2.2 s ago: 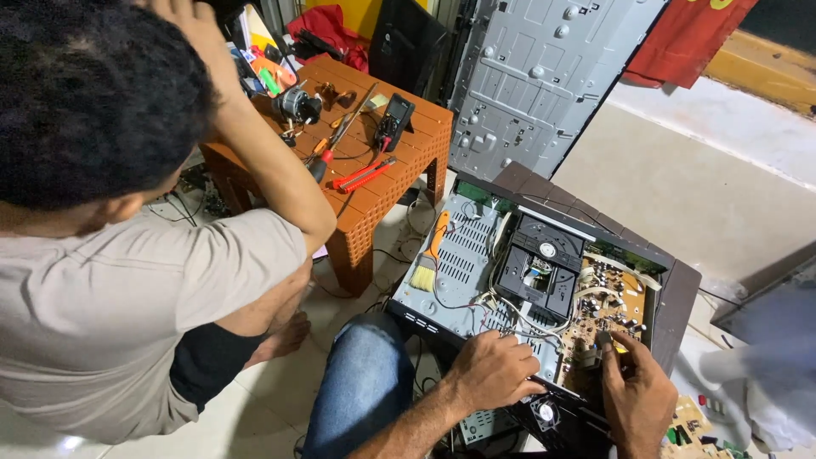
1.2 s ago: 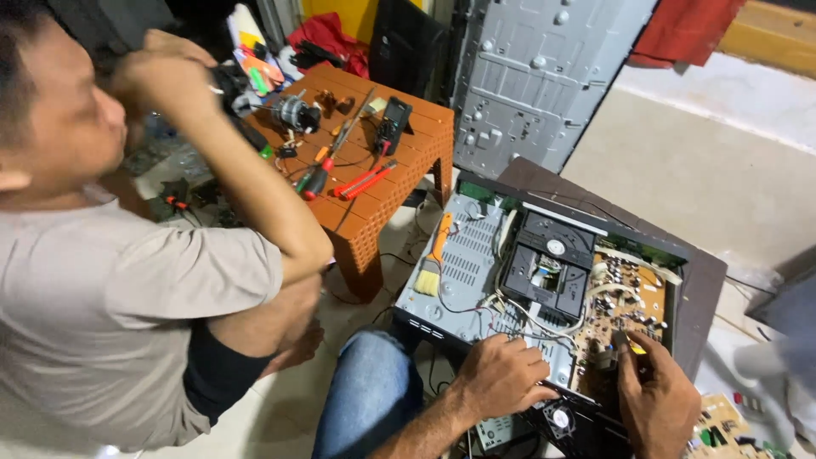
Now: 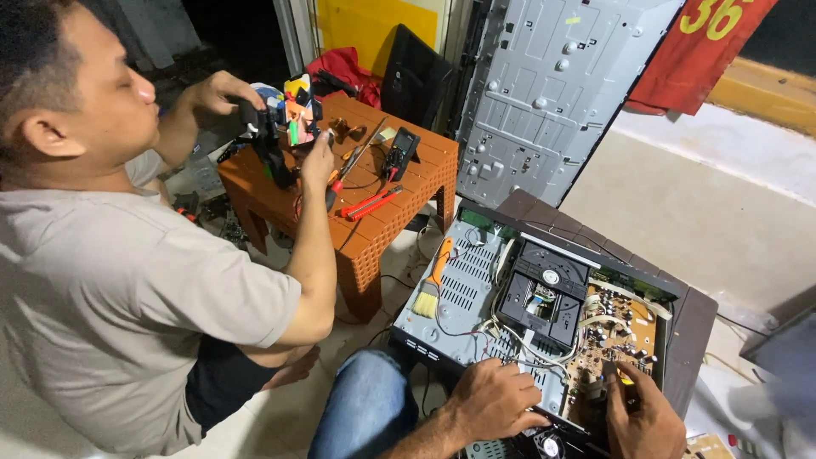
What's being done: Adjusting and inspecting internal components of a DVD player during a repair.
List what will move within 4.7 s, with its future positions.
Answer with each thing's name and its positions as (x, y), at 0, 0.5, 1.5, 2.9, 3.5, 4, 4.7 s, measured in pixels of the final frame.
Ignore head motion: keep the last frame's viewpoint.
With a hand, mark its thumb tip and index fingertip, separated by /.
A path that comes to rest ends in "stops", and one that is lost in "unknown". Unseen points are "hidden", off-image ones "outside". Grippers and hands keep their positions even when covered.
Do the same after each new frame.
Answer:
small gray metal blade: (609, 370) (617, 371) (632, 373) (615, 289) (593, 302) stops
left hand: (551, 417)/(518, 406) (523, 380)/(512, 389) (535, 401)/(527, 402) (543, 318)/(539, 318) (520, 325)/(527, 294) stops
right hand: (611, 385)/(623, 368) (618, 351)/(611, 361) (641, 390)/(651, 367) (619, 307)/(637, 272) (601, 318)/(606, 289) stops

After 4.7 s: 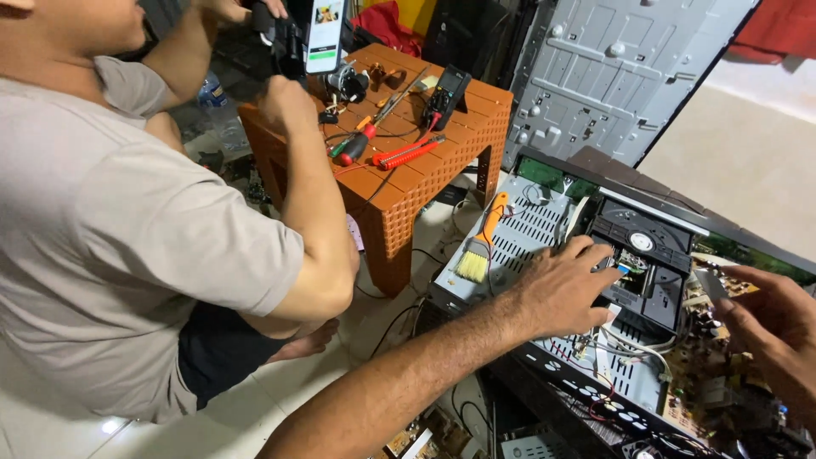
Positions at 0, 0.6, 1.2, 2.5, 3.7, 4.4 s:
small gray metal blade: (711, 286) (668, 292) (668, 294) (665, 299) (683, 297) (685, 298)
left hand: (606, 311)/(616, 272) (601, 312)/(616, 278) (606, 316)/(611, 283) (605, 317)/(605, 286) (614, 313)/(614, 276) (615, 295)/(606, 258)
right hand: (721, 310)/(726, 267) (682, 321)/(689, 278) (680, 323)/(688, 280) (676, 329)/(677, 283) (694, 323)/(706, 289) (695, 324)/(706, 293)

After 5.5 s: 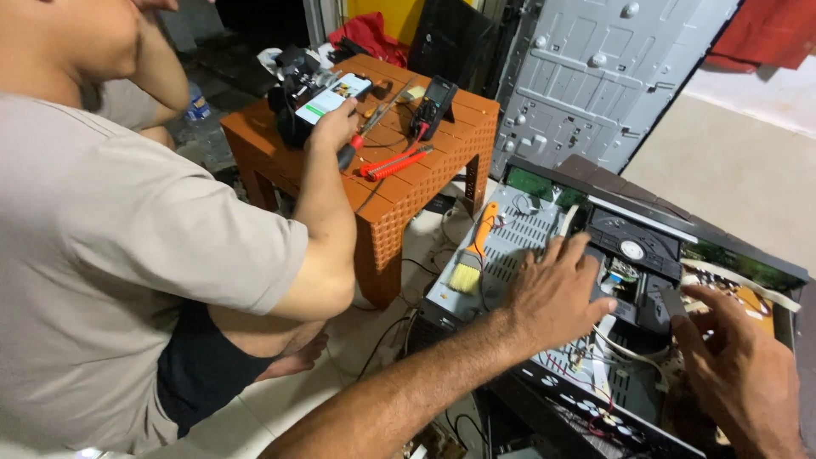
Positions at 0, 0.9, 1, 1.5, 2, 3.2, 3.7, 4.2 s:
left hand: (610, 298)/(586, 276) (607, 320)/(603, 287) (603, 321)/(603, 291) (614, 325)/(610, 267) (633, 336)/(614, 270) (641, 348)/(630, 267) (639, 349)/(621, 267) (633, 345)/(621, 266)

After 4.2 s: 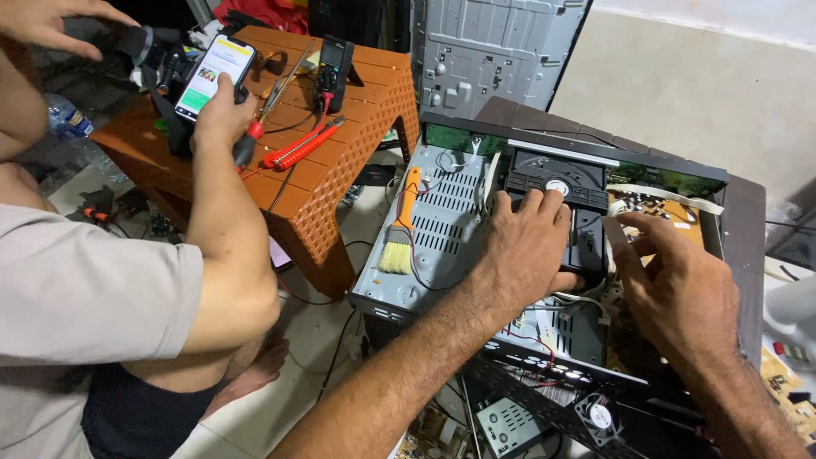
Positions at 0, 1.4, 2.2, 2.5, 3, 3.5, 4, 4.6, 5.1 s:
left hand: (576, 280)/(553, 207) (575, 274)/(573, 208) (578, 276)/(576, 215) (578, 276)/(576, 221) (578, 275)/(572, 210) (580, 274)/(578, 217) (569, 274)/(573, 221) (562, 274)/(569, 203) (561, 274)/(567, 212)

